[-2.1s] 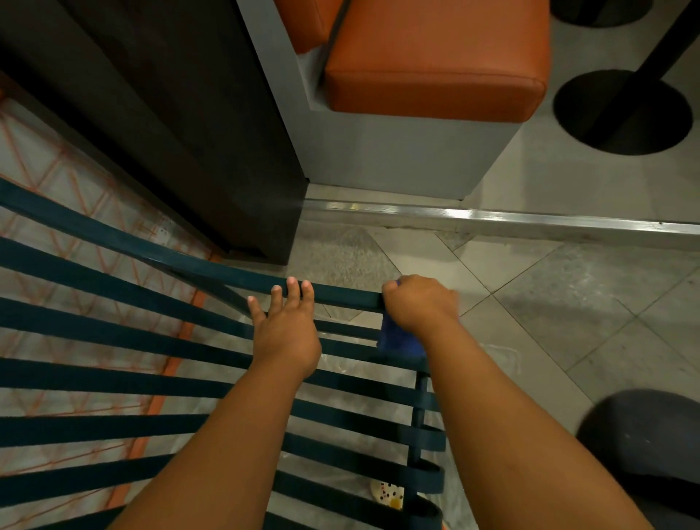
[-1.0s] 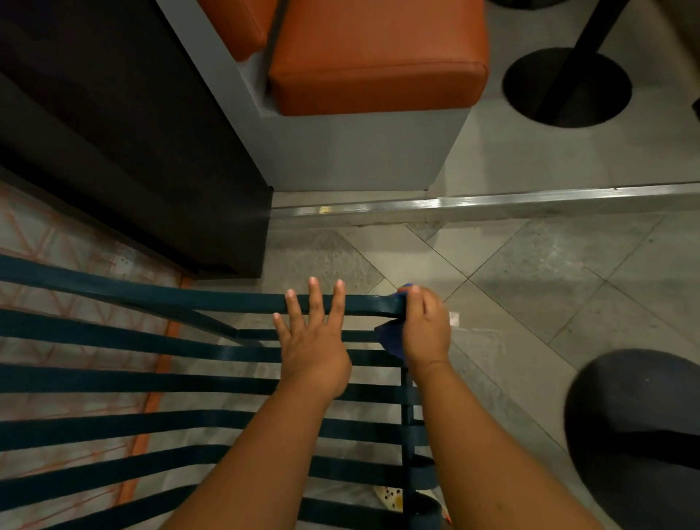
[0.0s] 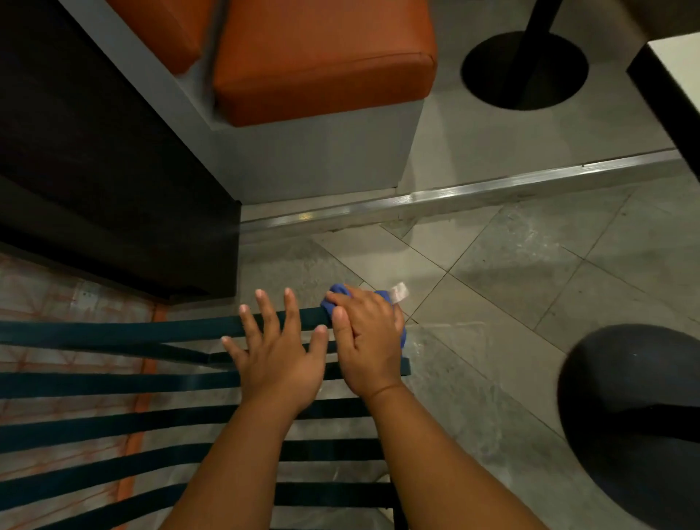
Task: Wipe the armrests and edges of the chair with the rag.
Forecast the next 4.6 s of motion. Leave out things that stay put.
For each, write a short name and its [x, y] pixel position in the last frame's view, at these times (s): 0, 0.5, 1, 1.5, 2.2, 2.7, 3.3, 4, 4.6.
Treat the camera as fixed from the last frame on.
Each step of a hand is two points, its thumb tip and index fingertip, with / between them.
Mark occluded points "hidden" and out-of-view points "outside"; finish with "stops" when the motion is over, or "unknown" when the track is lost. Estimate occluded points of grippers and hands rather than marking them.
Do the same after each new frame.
blue rag: [361, 304] [377, 338] [377, 346] [386, 354] [405, 325] [400, 349] [376, 383] [402, 354] [406, 357]
left hand: [321, 321]/[287, 282] [355, 291]/[356, 245] [356, 290]/[355, 241] [359, 294]/[356, 242] [373, 278]/[380, 226] [375, 278]/[381, 229] [374, 281]/[379, 232] [379, 282]/[375, 253] [398, 309]/[377, 315]
right hand: [344, 300]/[327, 294] [400, 302]/[377, 298] [395, 310]/[378, 321] [385, 314]/[375, 331] [413, 308]/[405, 288] [388, 329]/[381, 335] [337, 416]/[323, 378] [413, 331]/[403, 336] [388, 331]/[379, 335]

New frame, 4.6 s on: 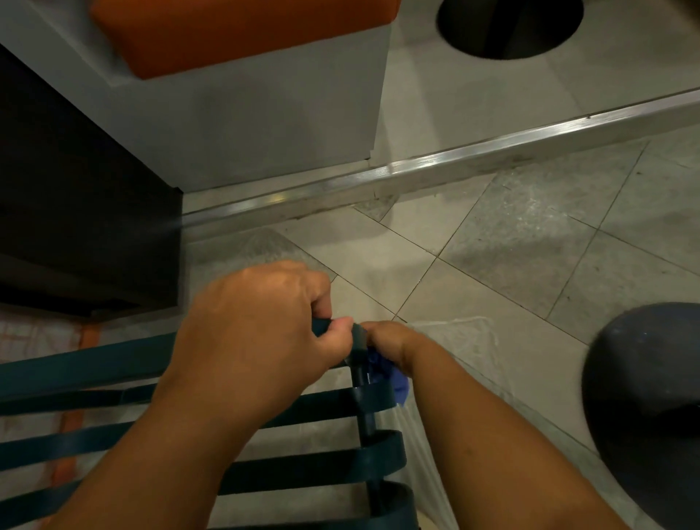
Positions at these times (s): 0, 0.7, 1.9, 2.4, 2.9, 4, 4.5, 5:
blue rag: [388, 377] [378, 372] [245, 305] outside [184, 393] outside hidden hidden
left hand: [357, 317]/[320, 331] [358, 302]/[317, 315] outside unknown
right hand: [362, 342]/[348, 349] [371, 349]/[358, 357] [208, 374]/[156, 309] [164, 418]/[134, 437] [133, 368]/[208, 291] outside unknown

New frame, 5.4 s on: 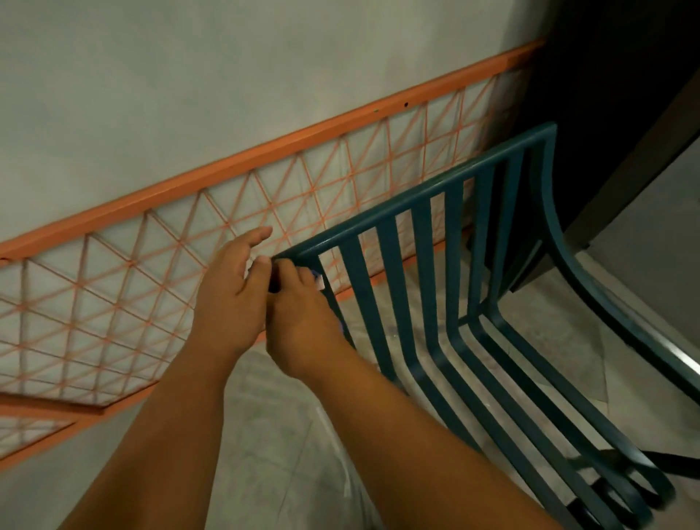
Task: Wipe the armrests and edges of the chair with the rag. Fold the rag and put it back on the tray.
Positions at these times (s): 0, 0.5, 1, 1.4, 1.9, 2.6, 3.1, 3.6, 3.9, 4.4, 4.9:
blue rag: [342, 325] [314, 385] [342, 435] outside outside outside outside outside outside outside hidden
left hand: [260, 253]/[269, 222] [284, 299]/[278, 251] [286, 311]/[279, 255] [313, 344]/[295, 288] outside/[467, 494] outside outside outside outside outside unknown
right hand: [269, 312]/[249, 285] [323, 396]/[303, 376] [349, 461]/[328, 433] outside/[368, 512] outside outside outside outside outside outside unknown

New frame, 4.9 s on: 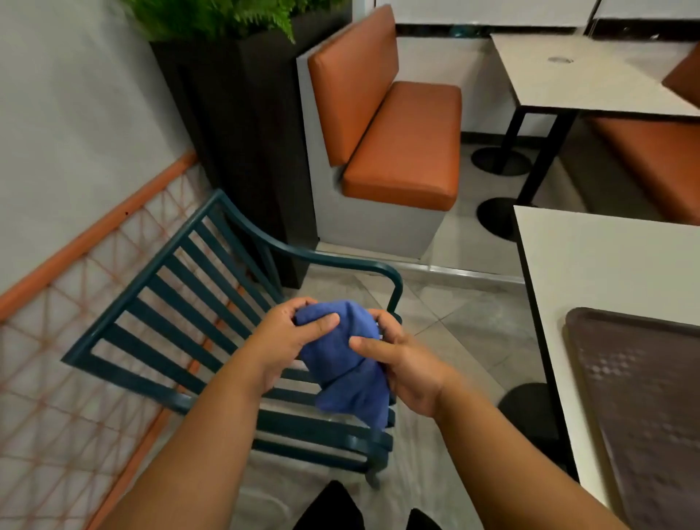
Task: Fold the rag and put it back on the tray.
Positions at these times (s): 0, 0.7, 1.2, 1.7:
blue rag: [345, 361] [515, 354] outside outside
left hand: [341, 317]/[334, 316] [500, 320]/[474, 310] outside outside
right hand: [350, 349]/[346, 321] [539, 327]/[526, 259] outside outside

